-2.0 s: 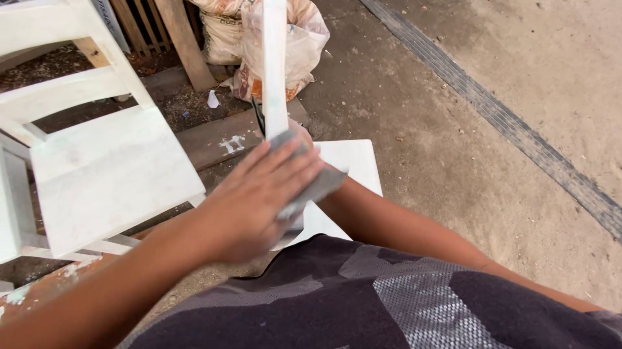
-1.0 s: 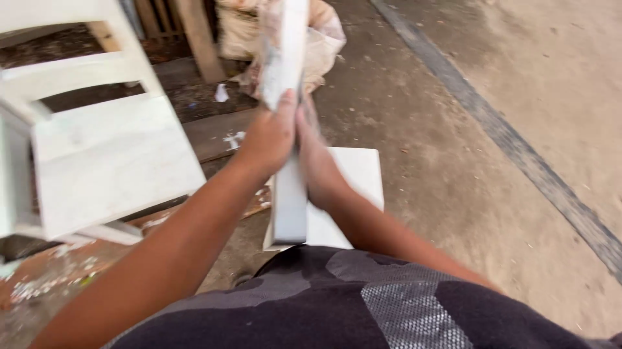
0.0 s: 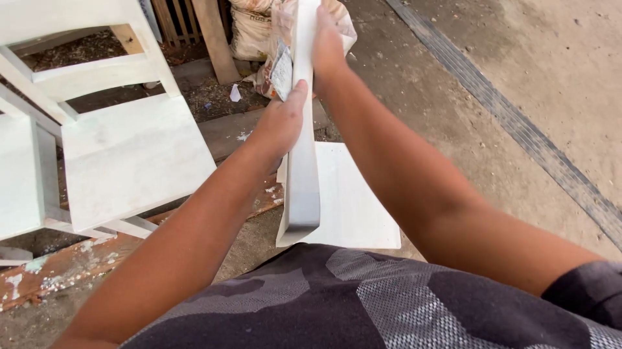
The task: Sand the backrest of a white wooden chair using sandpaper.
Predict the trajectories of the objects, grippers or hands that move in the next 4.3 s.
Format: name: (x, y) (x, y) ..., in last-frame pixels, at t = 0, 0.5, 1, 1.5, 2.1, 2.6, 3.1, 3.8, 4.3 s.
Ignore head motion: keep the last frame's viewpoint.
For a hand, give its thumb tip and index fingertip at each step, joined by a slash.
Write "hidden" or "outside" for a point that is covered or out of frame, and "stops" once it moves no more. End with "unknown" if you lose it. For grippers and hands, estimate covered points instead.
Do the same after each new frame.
white wooden chair: (305, 160) (304, 163) (218, 156) (207, 159) (186, 163) (175, 156) (162, 150) (166, 144) (155, 140)
worn light gray sandpaper sheet: (282, 73) (272, 76) (127, 90) (109, 100) (68, 110) (65, 101) (46, 102) (55, 105) (54, 103)
folded dark gray sandpaper: (255, 130) (219, 128) (184, 125) (163, 154) (181, 104) (189, 80) (180, 73) (165, 60) (187, 74)
left hand: (300, 79)/(303, 99) (292, 86)/(301, 105) (152, 100)/(182, 124) (127, 116)/(166, 139) (111, 137)/(76, 127) (100, 124)/(57, 119) (88, 126)/(43, 128) stops
right hand: (321, 9)/(295, 16) (315, 44)/(288, 52) (169, 112)/(193, 87) (137, 130)/(170, 95) outside (171, 33)/(164, 41) (159, 44)/(148, 53) (150, 25)/(137, 34) (169, 42)/(163, 57)

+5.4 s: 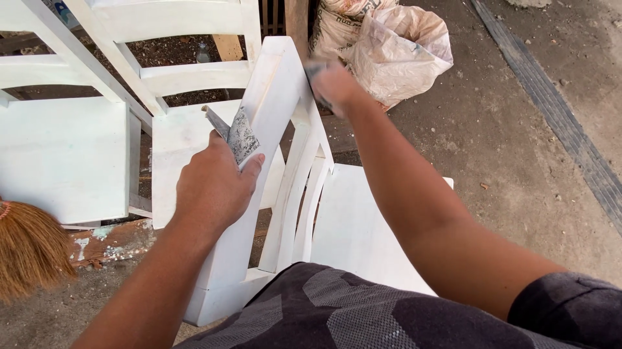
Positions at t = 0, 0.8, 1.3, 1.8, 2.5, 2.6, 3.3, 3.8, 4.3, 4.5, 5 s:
worn light gray sandpaper sheet: (236, 135) (239, 131) (238, 132) (242, 132) (246, 134) (248, 137) (240, 125) (256, 131) (241, 130) (245, 126) (234, 125)
folded dark gray sandpaper: (317, 78) (322, 80) (319, 89) (313, 64) (322, 92) (313, 64) (321, 97) (325, 82) (309, 59) (314, 76) (299, 54)
left hand: (259, 160)/(215, 147) (262, 160)/(223, 149) (263, 158)/(224, 148) (263, 158)/(224, 145) (268, 161)/(231, 148) (268, 164)/(231, 151) (262, 157)/(223, 140) (272, 153)/(236, 135) (263, 151)/(229, 139) (264, 150)/(227, 137) (259, 151)/(219, 136)
right hand: (319, 87)/(304, 75) (322, 85)/(305, 71) (321, 87)/(302, 77) (317, 74)/(299, 64) (319, 91)/(306, 85) (314, 70)/(308, 65) (319, 97)/(300, 87) (322, 103)/(308, 93) (317, 79)/(309, 72) (316, 89)/(299, 79) (313, 85)/(291, 59)

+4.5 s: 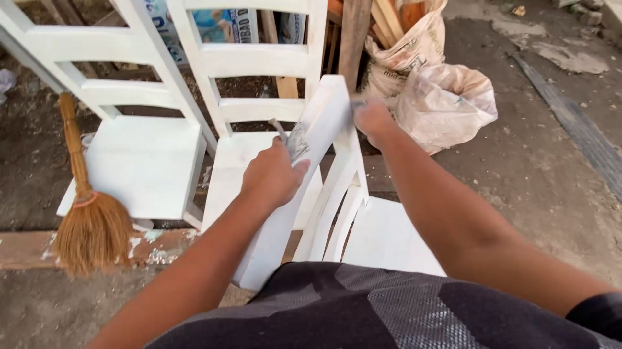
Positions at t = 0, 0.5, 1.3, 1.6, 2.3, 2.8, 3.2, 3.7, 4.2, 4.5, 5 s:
white wooden chair: (338, 194) (338, 188) (330, 184) (318, 189) (307, 197) (307, 201) (310, 198) (315, 198) (307, 199) (312, 186) (320, 186)
worn light gray sandpaper sheet: (294, 141) (285, 139) (263, 122) (256, 123) (248, 132) (246, 131) (248, 131) (246, 135) (242, 127) (240, 128) (246, 129)
folded dark gray sandpaper: (357, 106) (346, 86) (298, 143) (288, 137) (327, 189) (329, 158) (335, 153) (321, 108) (312, 93) (344, 156) (349, 143)
left hand: (308, 162)/(277, 149) (303, 163)/(271, 148) (273, 131)/(277, 153) (261, 131)/(272, 147) (273, 156)/(254, 155) (269, 156)/(255, 153) (272, 157)/(256, 152) (272, 160)/(252, 157) (273, 154)/(253, 155) stops
right hand: (357, 117)/(343, 107) (355, 113)/(338, 90) (293, 178)/(301, 133) (277, 180)/(283, 132) (319, 194)/(330, 172) (316, 157)/(325, 133) (324, 152)/(328, 139) (315, 125)/(323, 99) (308, 136)/(311, 99) (330, 152)/(338, 137) (340, 154)/(343, 139)

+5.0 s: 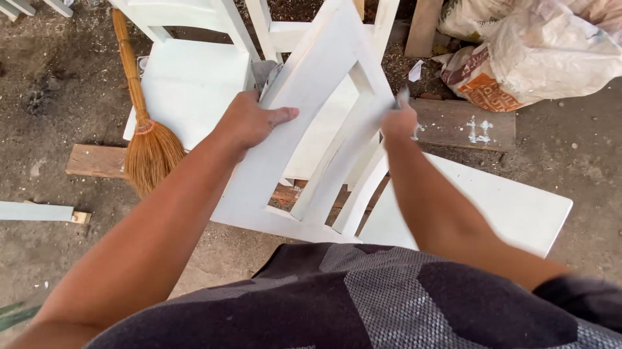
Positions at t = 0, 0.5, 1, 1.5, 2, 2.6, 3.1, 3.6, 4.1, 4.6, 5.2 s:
white wooden chair: (350, 155) (353, 150) (354, 151) (362, 143) (348, 158) (337, 174) (340, 175) (333, 181) (334, 170) (345, 181) (381, 197)
worn light gray sandpaper sheet: (267, 78) (270, 80) (273, 83) (265, 75) (265, 80) (265, 82) (264, 77) (276, 76) (297, 80) (327, 90) (347, 81)
folded dark gray sandpaper: (401, 100) (411, 126) (405, 110) (331, 146) (312, 189) (347, 134) (346, 133) (372, 124) (388, 126) (388, 143) (351, 236)
left hand: (298, 111)/(277, 107) (302, 118)/(276, 118) (304, 123)/(277, 118) (296, 117)/(273, 113) (294, 118)/(269, 113) (286, 121)/(270, 107) (284, 121)/(273, 107) (300, 118)/(290, 103) (317, 116)/(302, 107) (341, 128)/(324, 117) (366, 125)/(350, 107)
right hand: (388, 114)/(395, 94) (395, 109)/(400, 92) (397, 93)/(382, 83) (347, 181)/(323, 159) (347, 183)/(317, 167) (358, 157)/(329, 137) (358, 159)/(329, 142) (352, 121)/(377, 125) (374, 130)/(390, 126) (375, 139)/(400, 133) (345, 231)/(363, 216)

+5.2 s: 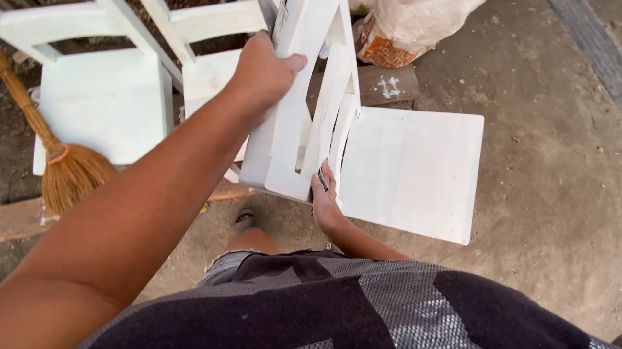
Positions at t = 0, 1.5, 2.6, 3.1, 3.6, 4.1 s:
white wooden chair: (338, 121) (336, 113) (327, 105) (330, 129) (332, 124) (335, 126)
worn light gray sandpaper sheet: (277, 19) (295, 49) (281, 36) (289, 41) (287, 40) (283, 45)
folded dark gray sandpaper: (323, 179) (342, 136) (340, 130) (331, 101) (338, 69) (329, 118)
left hand: (306, 55)/(286, 48) (315, 81)/(297, 73) (298, 74)/(284, 66) (305, 77)/(290, 69) stops
right hand: (316, 174)/(327, 160) (337, 129)/(345, 116) (334, 120)/(338, 110) (308, 137)/(314, 104) (321, 101)/(321, 76) (317, 138)/(314, 120)

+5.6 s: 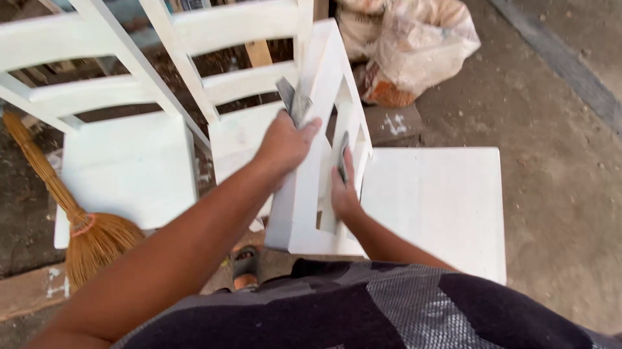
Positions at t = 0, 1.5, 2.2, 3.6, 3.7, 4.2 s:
white wooden chair: (355, 160) (490, 182) (509, 161) (522, 163) (519, 160) (517, 167)
worn light gray sandpaper sheet: (294, 102) (481, 137) (490, 149) (498, 12) (493, 12) (460, 42)
folded dark gray sandpaper: (343, 158) (531, 101) (544, 118) (550, 131) (547, 128) (538, 129)
left hand: (317, 121)/(300, 124) (506, 149)/(500, 136) (510, 156)/(519, 149) (503, 20)/(512, 34) (514, 21)/(520, 31) (478, 51)/(495, 69)
right hand: (332, 169)/(345, 152) (521, 101)/(512, 71) (531, 116)/(519, 87) (539, 128)/(523, 95) (540, 128)/(524, 97) (534, 132)/(525, 102)

